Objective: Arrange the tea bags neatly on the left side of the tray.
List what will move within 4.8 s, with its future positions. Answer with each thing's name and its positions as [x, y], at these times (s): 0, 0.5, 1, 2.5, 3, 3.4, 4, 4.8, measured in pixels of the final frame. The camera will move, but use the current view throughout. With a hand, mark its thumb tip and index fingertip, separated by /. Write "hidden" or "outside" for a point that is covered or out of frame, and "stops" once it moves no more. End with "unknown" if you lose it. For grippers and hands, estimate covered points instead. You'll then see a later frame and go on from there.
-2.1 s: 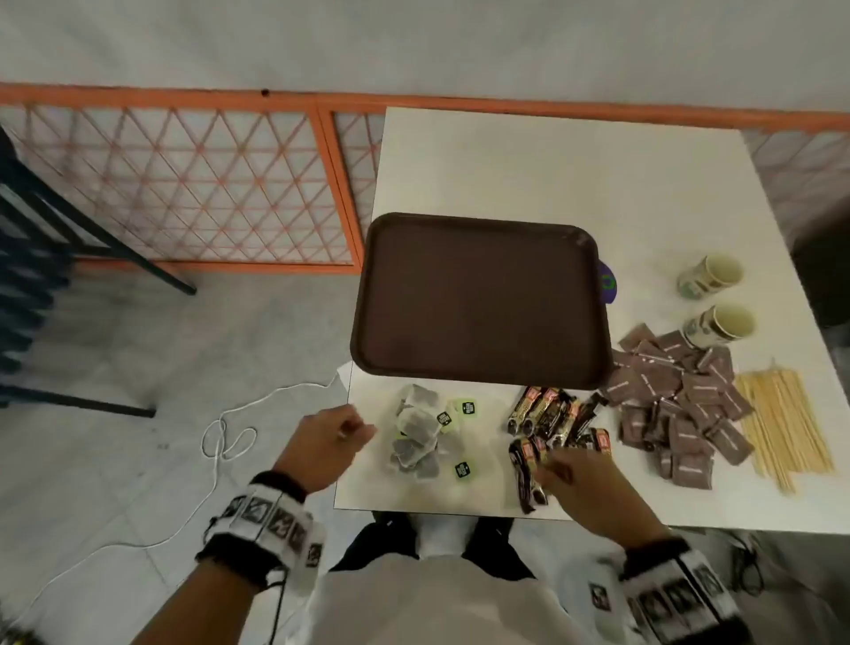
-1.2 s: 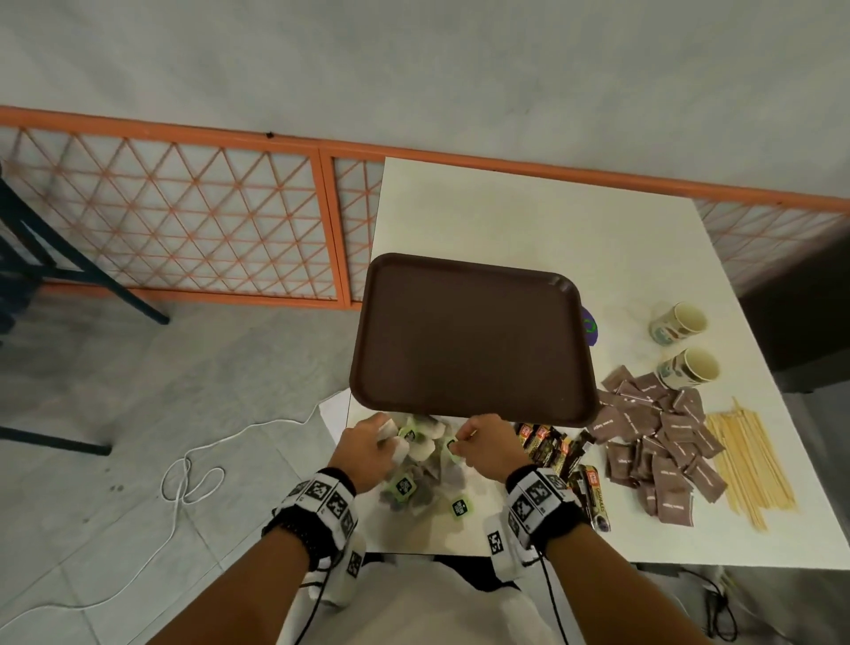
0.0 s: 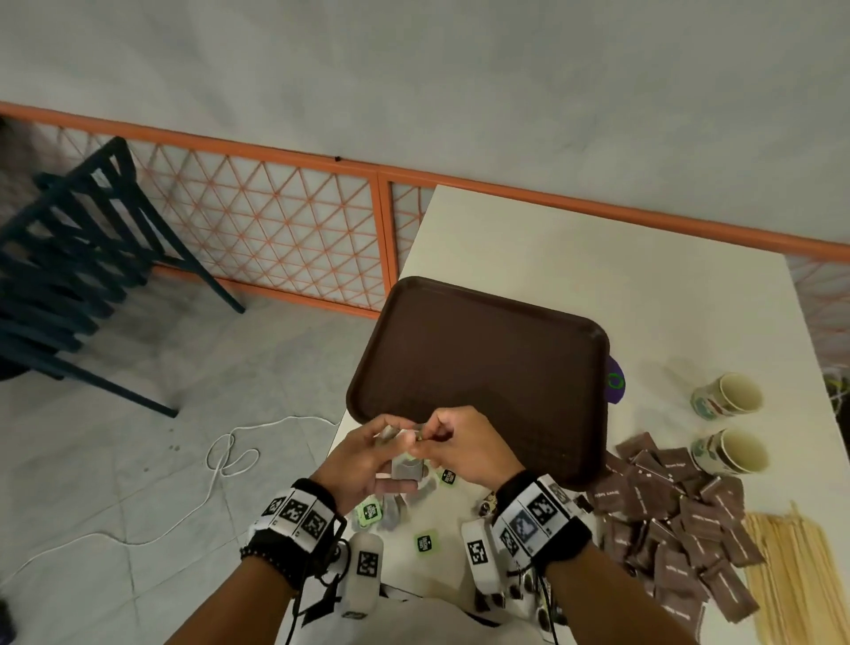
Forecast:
white tea bag without tag: hidden hidden hidden [447, 364] [443, 318] [409, 298] stops
bunch of tea bags: [405, 465] [383, 407] [387, 396] [415, 394] [392, 392] [369, 382] [362, 350] [419, 342]
left hand: [413, 431]/[420, 434] [390, 401]/[393, 392] [384, 385]/[389, 376] [432, 366]/[447, 375] [406, 401]/[411, 395] [381, 393]/[386, 390] [374, 342]/[386, 338] [440, 327]/[460, 316]
right hand: [411, 451]/[420, 447] [415, 482]/[430, 472] [422, 490]/[444, 483] [456, 360]/[457, 357] [448, 320]/[448, 325] [410, 301]/[421, 293] [377, 306]/[367, 326] [406, 366]/[438, 322]

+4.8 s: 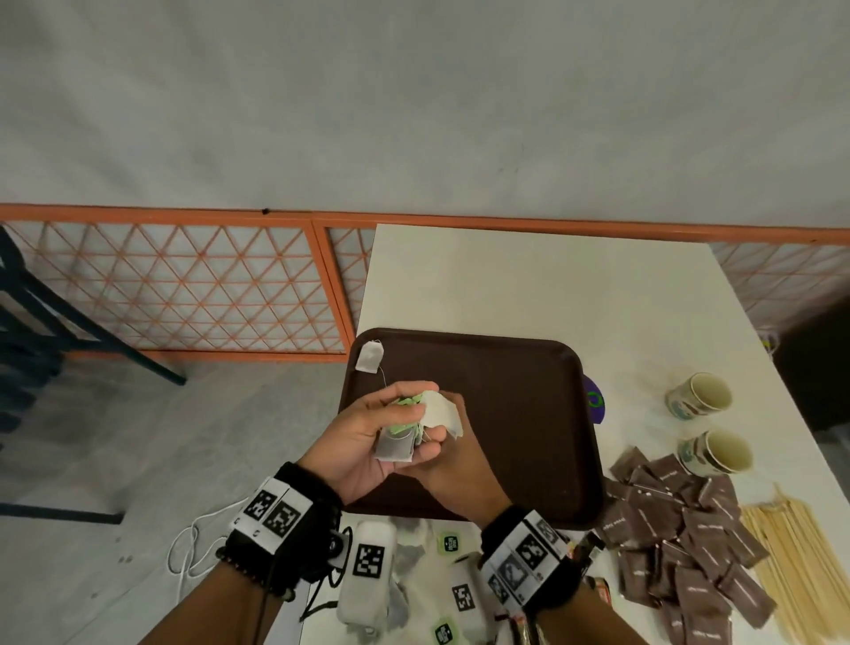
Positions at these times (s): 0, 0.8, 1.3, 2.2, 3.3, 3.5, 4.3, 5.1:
tea bag with green tag: [441, 412] [439, 444] [516, 424] [474, 387] [433, 447] [423, 450] [387, 401] [391, 359]
bunch of tea bags: [402, 430] [424, 470] [411, 479] [427, 439] [398, 497] [380, 480] [355, 415] [305, 425]
left hand: [423, 410]/[441, 389] [423, 409]/[454, 432] [432, 454]/[443, 436] [459, 443]/[454, 444] [443, 471]/[432, 498] [422, 450]/[417, 462] [385, 401]/[378, 404] [321, 389]/[332, 411]
right hand: [391, 452]/[416, 394] [464, 432]/[440, 437] [504, 405]/[471, 397] [452, 371]/[436, 392] [428, 448]/[432, 425] [422, 433]/[427, 427] [390, 400]/[386, 403] [393, 360]/[407, 354]

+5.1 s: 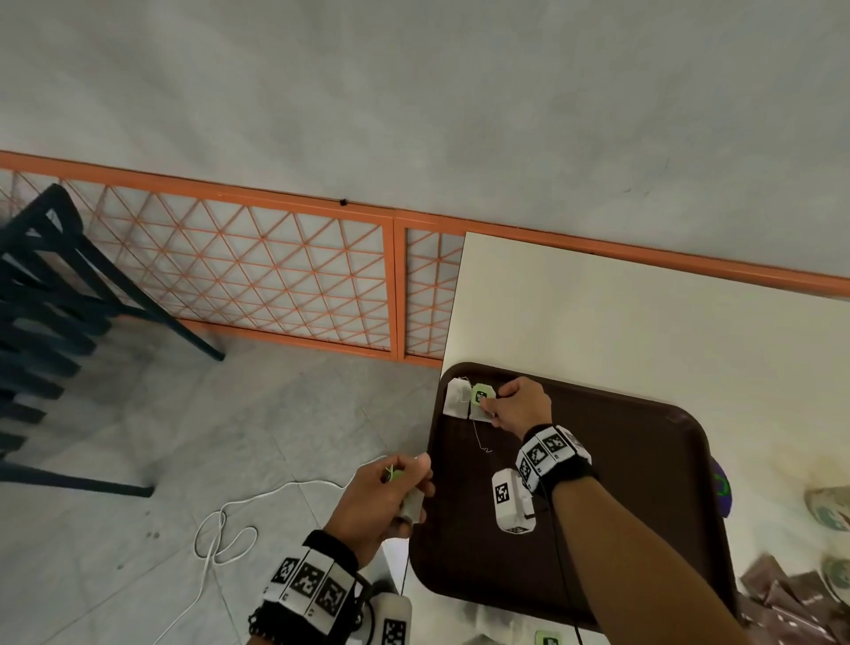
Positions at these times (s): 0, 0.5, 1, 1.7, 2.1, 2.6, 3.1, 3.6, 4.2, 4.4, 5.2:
tea bag with green tag: hidden hidden [603, 585] [704, 561] [706, 567] [643, 536] [511, 496] [459, 428] stops
bunch of tea bags: [405, 495] [476, 507] [609, 619] [624, 620] [606, 585] [560, 582] [466, 518] [392, 501] [389, 489] [428, 482] hidden
left hand: [429, 456]/[431, 475] [473, 447]/[503, 472] [597, 512]/[638, 566] [672, 553]/[669, 529] [665, 574]/[666, 539] [610, 538]/[613, 534] [512, 496]/[507, 495] [410, 459]/[421, 461] [389, 452]/[413, 440] [431, 467]/[442, 433] [569, 527]/[561, 515]
right hand: [484, 403]/[499, 397] [486, 550]/[480, 500] [629, 606]/[610, 583] [744, 572]/[708, 551] [740, 594]/[700, 558] [651, 533]/[653, 536] [532, 497]/[514, 497] [461, 437]/[463, 436] [455, 426]/[475, 433] [470, 452]/[482, 473] [603, 551]/[598, 540]

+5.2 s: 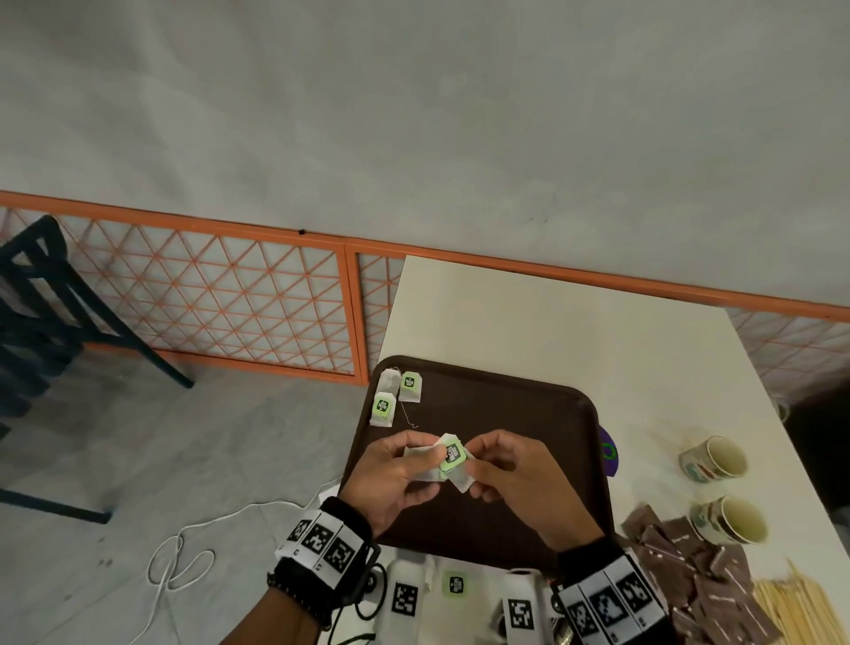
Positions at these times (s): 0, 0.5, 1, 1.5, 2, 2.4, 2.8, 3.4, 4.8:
tea bag with green tag: [456, 464] [414, 452] [378, 437] [416, 448] [460, 462] [439, 436] [401, 426] [406, 416] [405, 412]
tea bag with green tag: [422, 464] [383, 451] [351, 424] [390, 418] [378, 413] [407, 461] [389, 459] [368, 453] [413, 445]
left hand: [444, 449]/[444, 446] [402, 440]/[402, 436] [369, 418]/[370, 416] [391, 412]/[392, 410] [382, 402]/[385, 397] [415, 433]/[422, 440] [401, 429]/[407, 431] [370, 425]/[378, 434] [414, 459]/[420, 436]
right hand: [466, 461]/[464, 455] [418, 445]/[414, 445] [387, 430]/[383, 426] [417, 432]/[416, 431] [456, 445]/[454, 459] [442, 428]/[443, 438] [408, 444]/[394, 436] [411, 415]/[408, 419] [421, 459]/[404, 449]

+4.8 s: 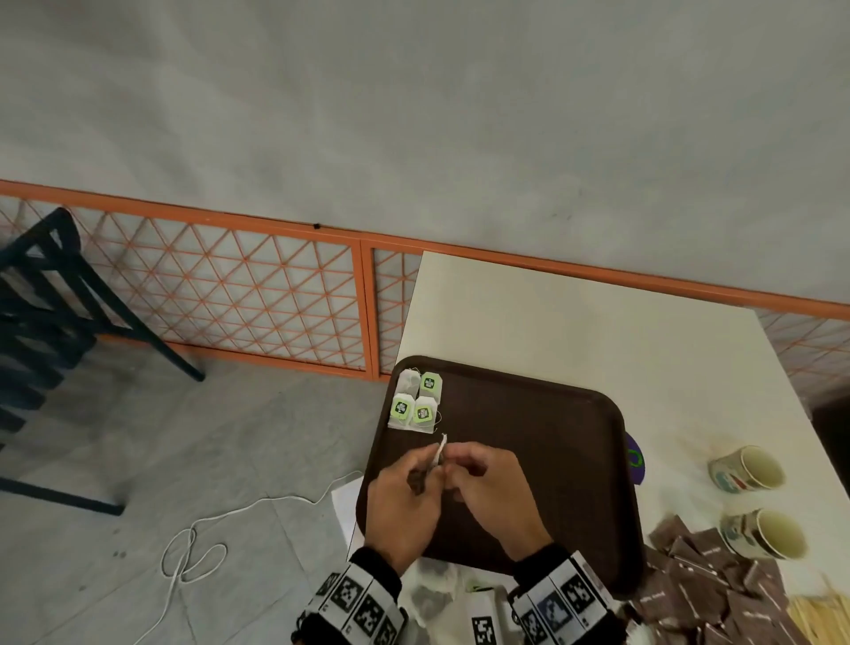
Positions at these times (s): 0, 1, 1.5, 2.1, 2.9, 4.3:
tea bag with green tag: [440, 453] [395, 442] stops
bunch of tea bags: hidden hidden [401, 627] [454, 609] [433, 597] [420, 553]
left hand: [440, 467]/[446, 444] [367, 461]/[368, 450] [372, 451]/[371, 451] [432, 618]/[449, 565] [436, 556]/[440, 548] [420, 523]/[414, 538]
right hand: [448, 468]/[431, 457] [399, 448]/[406, 448] [430, 447]/[441, 454] [469, 622]/[465, 575] outside [490, 621]/[496, 607]

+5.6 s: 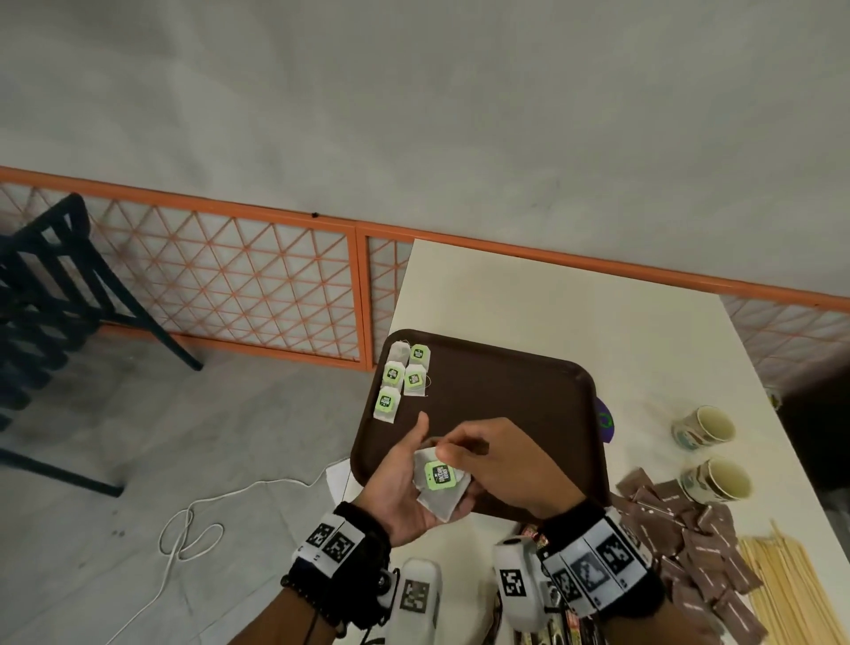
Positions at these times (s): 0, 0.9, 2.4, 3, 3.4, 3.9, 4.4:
tea bag with green tag: [441, 479] [425, 417] [439, 410] [435, 392] [420, 397] [408, 400] [411, 366]
bunch of tea bags: [436, 489] [414, 438] [416, 441] [412, 455] [381, 471] [372, 471] [379, 361]
left hand: [431, 413]/[470, 446] [432, 401]/[436, 414] [439, 421]/[438, 417] [435, 432]/[428, 438] [400, 455]/[400, 454] [392, 455]/[392, 456] [403, 347]/[402, 346]
right hand: [437, 445]/[433, 452] [442, 402]/[448, 414] [458, 402]/[456, 406] [449, 392]/[443, 392] [425, 399]/[424, 395] [413, 403]/[425, 397] [445, 426]/[438, 437]

